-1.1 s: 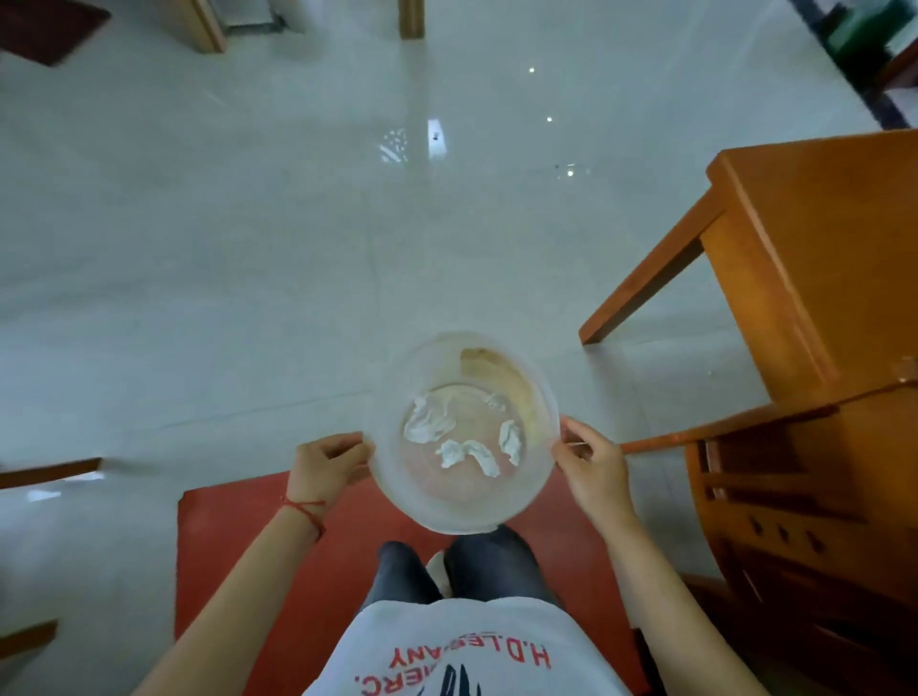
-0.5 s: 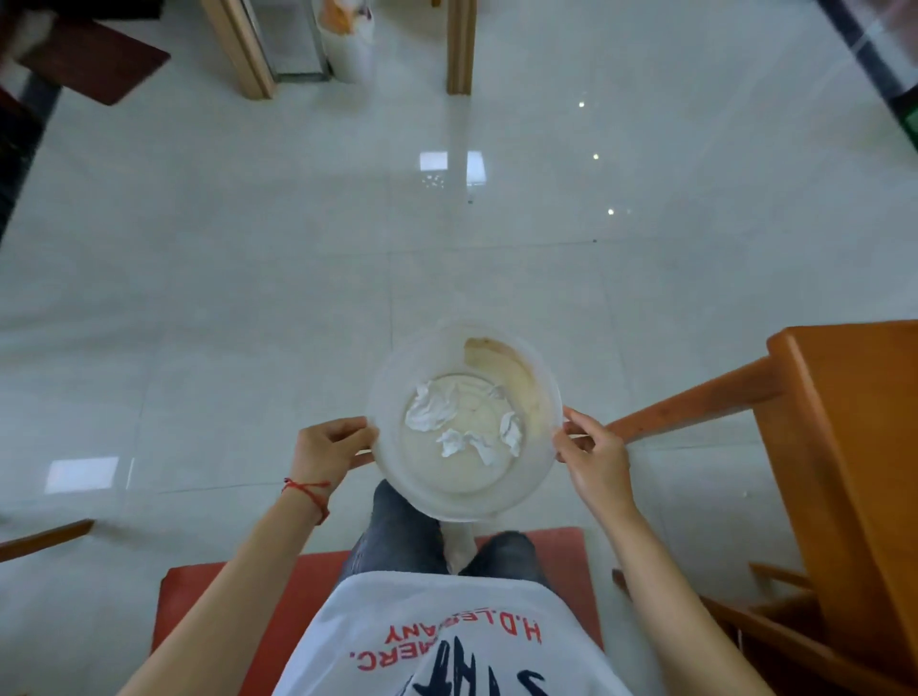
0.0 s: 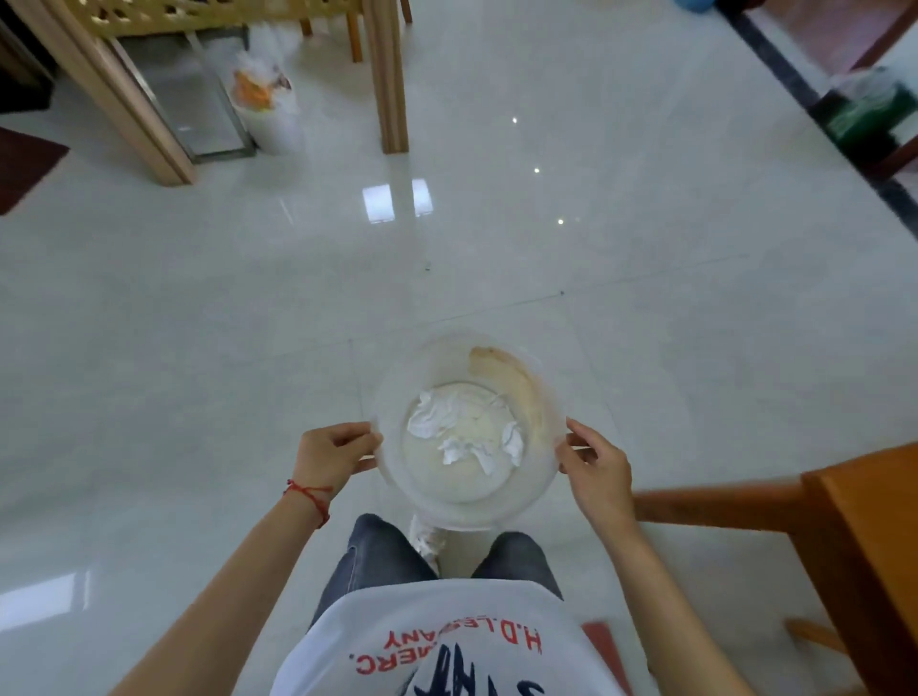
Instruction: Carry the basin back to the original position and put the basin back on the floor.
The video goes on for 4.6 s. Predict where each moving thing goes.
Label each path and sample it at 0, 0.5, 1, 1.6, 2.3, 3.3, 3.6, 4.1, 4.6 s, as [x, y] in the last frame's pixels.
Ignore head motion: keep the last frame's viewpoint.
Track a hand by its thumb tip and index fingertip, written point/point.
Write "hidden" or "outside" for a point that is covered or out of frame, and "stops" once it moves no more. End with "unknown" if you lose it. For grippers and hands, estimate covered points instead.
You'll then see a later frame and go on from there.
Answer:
translucent plastic basin with tissue scraps: [469, 431] [532, 299] [642, 236] [761, 199] outside outside outside outside outside
left hand: [379, 433]/[380, 425] [460, 277]/[462, 276] [589, 194]/[588, 197] [723, 152]/[720, 158] outside outside outside outside outside
right hand: [554, 438]/[560, 420] [604, 319]/[612, 311] [703, 277]/[714, 277] [811, 240]/[820, 248] outside outside outside outside outside

